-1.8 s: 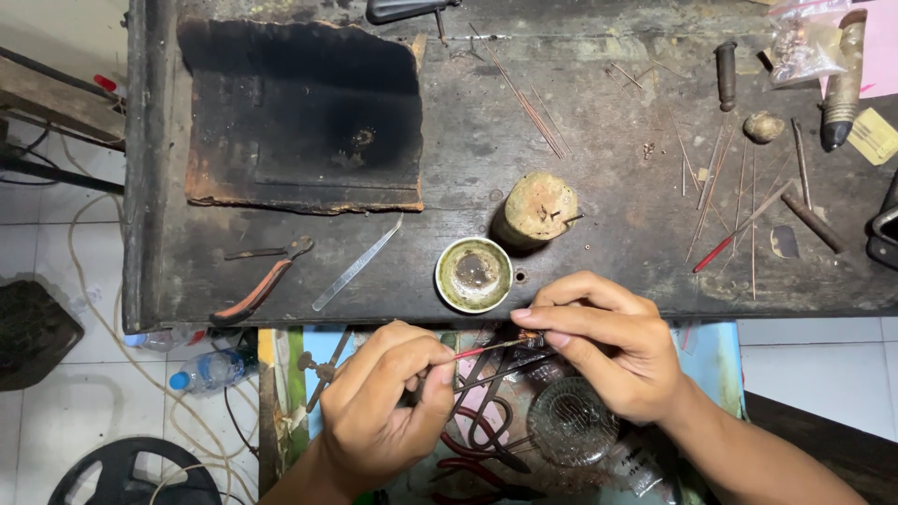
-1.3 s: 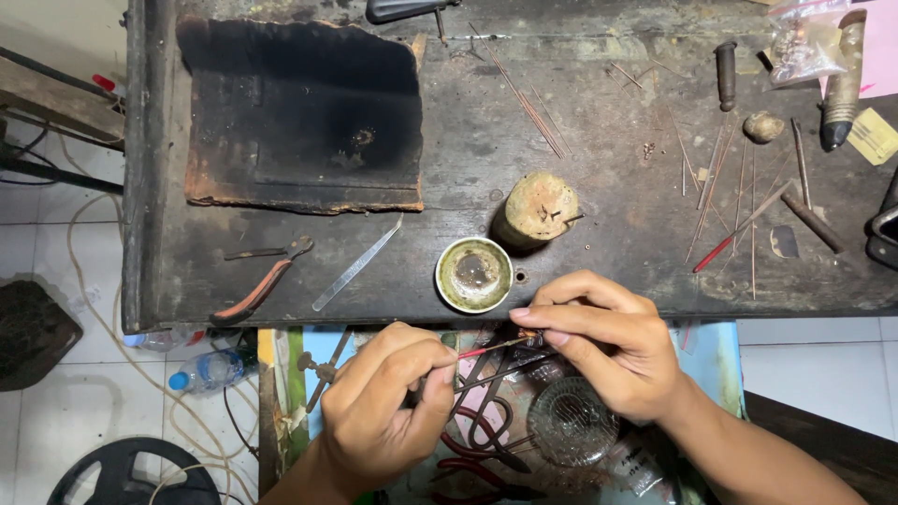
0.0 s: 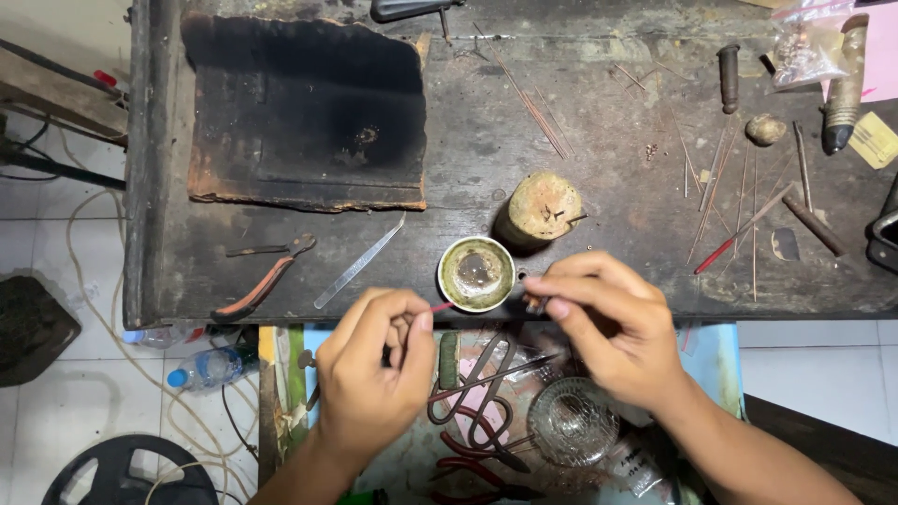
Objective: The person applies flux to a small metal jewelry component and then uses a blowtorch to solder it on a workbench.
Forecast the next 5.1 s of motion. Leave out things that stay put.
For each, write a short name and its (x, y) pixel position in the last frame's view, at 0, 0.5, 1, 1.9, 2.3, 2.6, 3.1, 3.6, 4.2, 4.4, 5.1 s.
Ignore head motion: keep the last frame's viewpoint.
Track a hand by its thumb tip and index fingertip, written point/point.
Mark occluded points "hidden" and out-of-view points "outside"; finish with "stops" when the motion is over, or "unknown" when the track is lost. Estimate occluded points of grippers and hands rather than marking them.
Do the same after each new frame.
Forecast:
thin red-handled flux brush: (449, 304) (452, 285) (453, 286) (480, 323) (481, 323) (482, 323) (470, 318) (454, 284) stops
small copper jewelry piece: (535, 300) (540, 279) (535, 282) (533, 301) (533, 302) (534, 303) (532, 301) (533, 280) stops
left hand: (421, 314)/(427, 316) (428, 295)/(433, 300) (430, 295)/(434, 301) (451, 340)/(451, 335) (451, 338)/(454, 333) (451, 339)/(454, 335) (436, 330)/(443, 323) (432, 293)/(435, 298) stops
right hand: (553, 301)/(531, 283) (556, 281)/(542, 265) (551, 287)/(541, 271) (540, 308)/(535, 294) (539, 309)/(536, 296) (539, 309)/(536, 296) (539, 308)/(534, 297) (544, 292)/(546, 277) stops

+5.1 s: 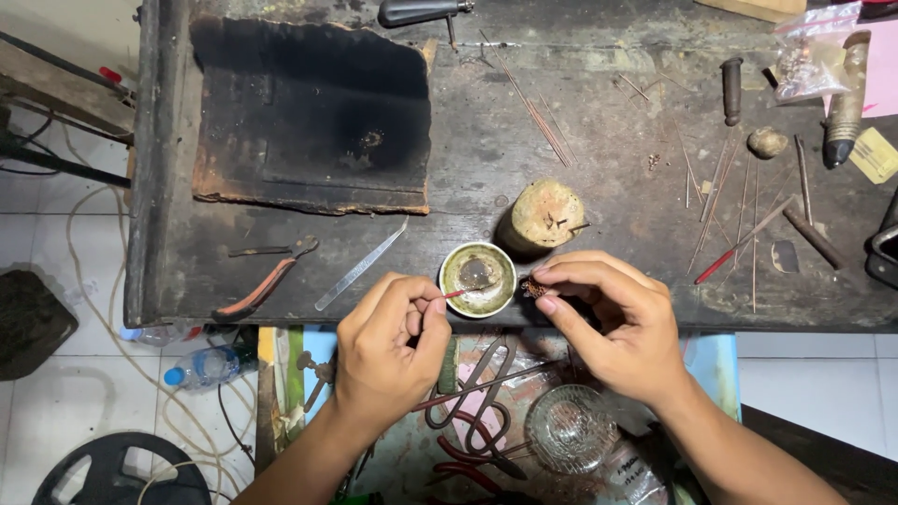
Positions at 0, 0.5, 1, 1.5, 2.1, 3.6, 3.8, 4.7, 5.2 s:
thin red-handled flux brush: (459, 292) (458, 292) (459, 315) (455, 290) (459, 297) (484, 328) (486, 329) (467, 319) (455, 291)
small copper jewelry piece: (533, 288) (532, 289) (528, 293) (534, 287) (532, 289) (522, 307) (521, 307) (526, 302) (532, 285)
left hand: (433, 300)/(438, 306) (433, 300)/(437, 308) (430, 325)/(436, 328) (431, 298)/(433, 309) (433, 303)/(438, 311) (456, 342)/(459, 338) (457, 343)/(460, 342) (436, 333)/(443, 327) (432, 300)/(434, 308)
right hand: (542, 298)/(542, 282) (539, 300)/(539, 285) (534, 307)/(539, 294) (543, 298)/(546, 283) (539, 303)/(542, 288) (534, 315)/(530, 304) (534, 315)/(530, 304) (534, 316)/(536, 300) (540, 299)/(545, 287)

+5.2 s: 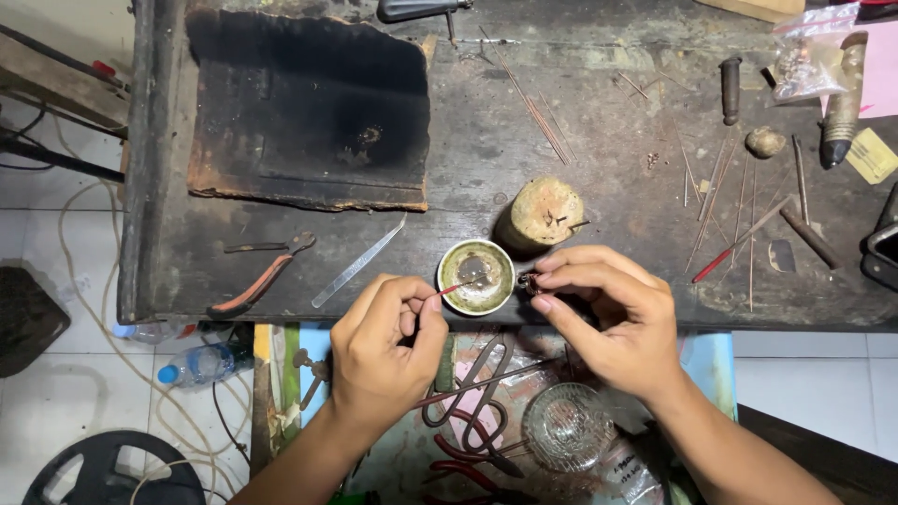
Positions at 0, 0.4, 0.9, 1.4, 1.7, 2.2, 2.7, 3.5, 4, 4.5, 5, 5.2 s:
thin red-handled flux brush: (453, 288) (460, 304) (478, 313) (478, 313) (477, 314) (475, 313) (477, 315) (450, 292) (469, 320) stops
small copper jewelry piece: (530, 282) (527, 288) (523, 292) stops
left hand: (430, 297)/(432, 305) (435, 315)/(438, 311) (453, 326)/(453, 322) (451, 326)/(454, 322) (451, 324)/(455, 321) (448, 324)/(454, 321) (450, 328)/(453, 324) (425, 300)/(429, 308) (439, 333)/(442, 326) (451, 334)/(454, 330) stops
right hand: (538, 297)/(544, 284) (533, 304)/(546, 282) (530, 310)/(543, 284) (530, 312)/(542, 287) (529, 312)/(541, 287) (527, 312)/(539, 289) (527, 313)/(539, 289) (530, 303)/(535, 286) (532, 302)/(525, 286) (530, 303)/(525, 290) stops

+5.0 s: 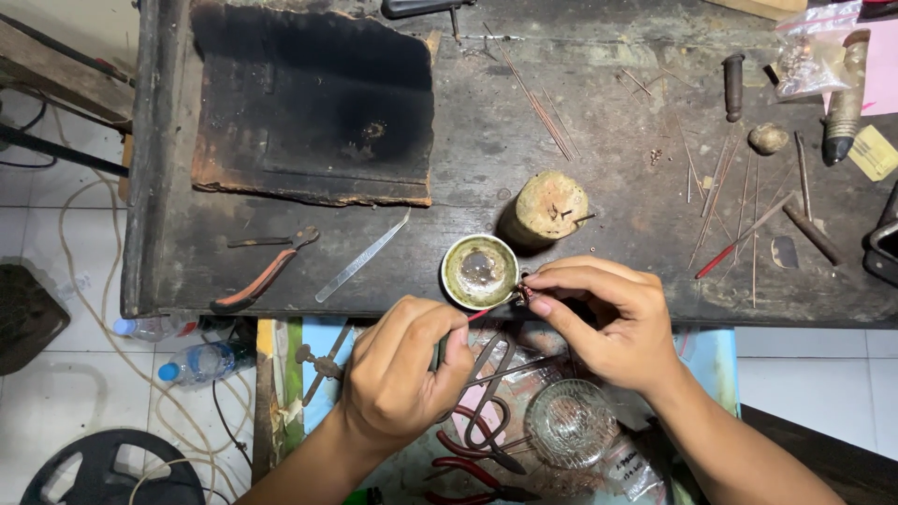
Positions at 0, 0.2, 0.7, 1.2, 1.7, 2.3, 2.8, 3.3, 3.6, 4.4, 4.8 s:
thin red-handled flux brush: (483, 313) (479, 313) (482, 313) (482, 313) (460, 300) (456, 283) stops
small copper jewelry piece: (525, 292) (523, 292) (523, 292) (524, 293) (523, 291) (564, 300) (609, 321) (608, 287) (613, 268) (656, 225) (657, 210)
left hand: (455, 327)/(460, 323) (451, 328)/(457, 324) (454, 326)/(461, 323) (455, 326)/(460, 323) (436, 312)/(436, 309) (433, 289)/(425, 272) stops
right hand: (534, 300)/(532, 287) (533, 300)/(534, 287) (530, 302)/(531, 292) (527, 305)/(532, 293) (529, 306)/(536, 294) (570, 314)/(585, 310) (615, 323)/(722, 306) (607, 290)/(734, 273) (615, 272)/(739, 246) (638, 224)/(780, 194) (646, 217)/(801, 195)

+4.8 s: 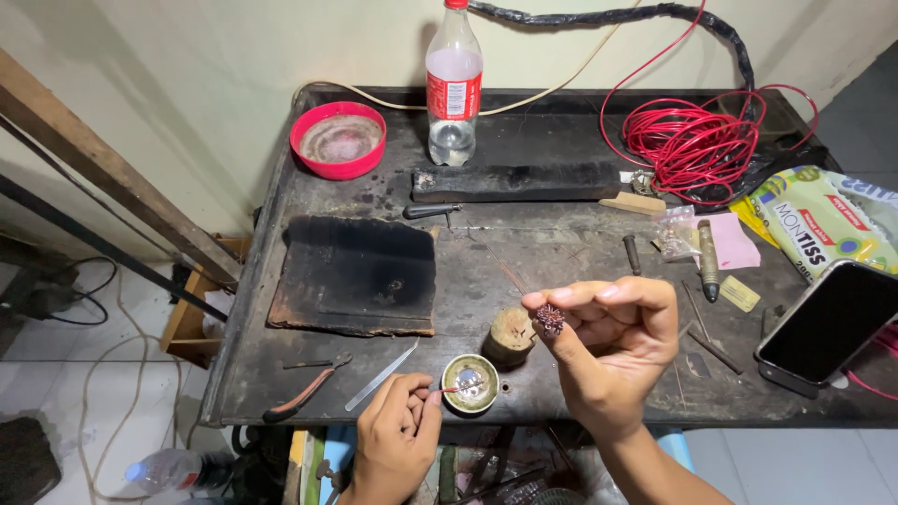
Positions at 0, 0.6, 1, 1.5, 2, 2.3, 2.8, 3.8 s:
small copper jewelry piece: (549, 318) (549, 302) (536, 298) (530, 298) (532, 299) (543, 319) (547, 334) (412, 309)
left hand: (432, 394)/(432, 384) (432, 394)/(430, 384) (430, 395)/(430, 384) (431, 394)/(429, 383) (429, 393)/(428, 383) (430, 393)/(429, 383) (431, 393)/(428, 382) (414, 390)/(418, 379)
right hand: (546, 323)/(608, 307) (557, 308)/(613, 302) (542, 309)/(593, 301) (534, 309)/(615, 308) (536, 308)/(611, 307) (543, 328)/(565, 327) (552, 335)/(571, 333) (414, 320)/(416, 310)

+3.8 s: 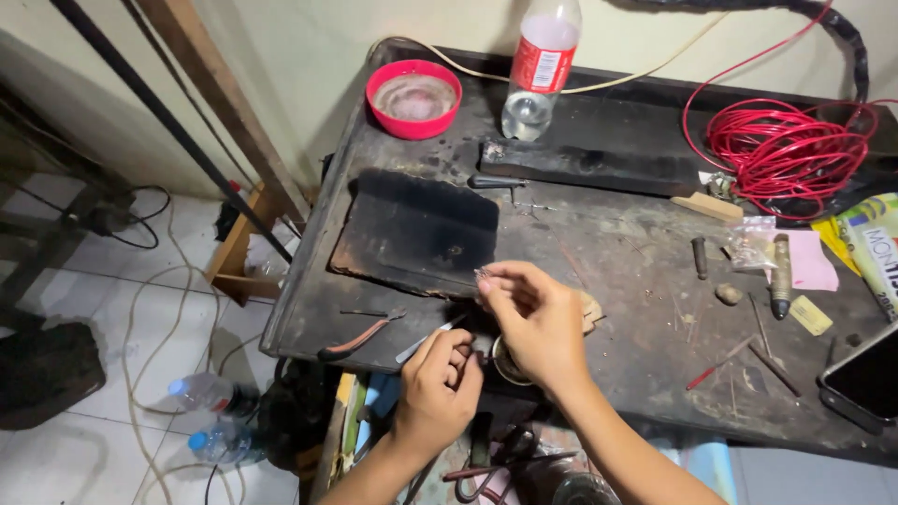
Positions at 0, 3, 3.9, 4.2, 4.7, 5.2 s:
small copper jewelry piece: (480, 275) (463, 253) stops
metal blowtorch with hose: hidden (176, 285) (466, 378) (504, 388) (519, 392) (511, 390)
green lighter: hidden (397, 443) (397, 443) (423, 415) (476, 356) (484, 332)
left hand: (470, 354)/(475, 343) (181, 291)/(194, 296) (402, 444)/(408, 445) (415, 450)/(401, 448) (470, 332)/(492, 336) (478, 294)/(495, 331)
right hand: (483, 285)/(485, 276) (502, 466)/(503, 483) (472, 473)/(460, 483) (511, 484)/(514, 431) (508, 491)/(541, 429) (497, 485)/(529, 416)

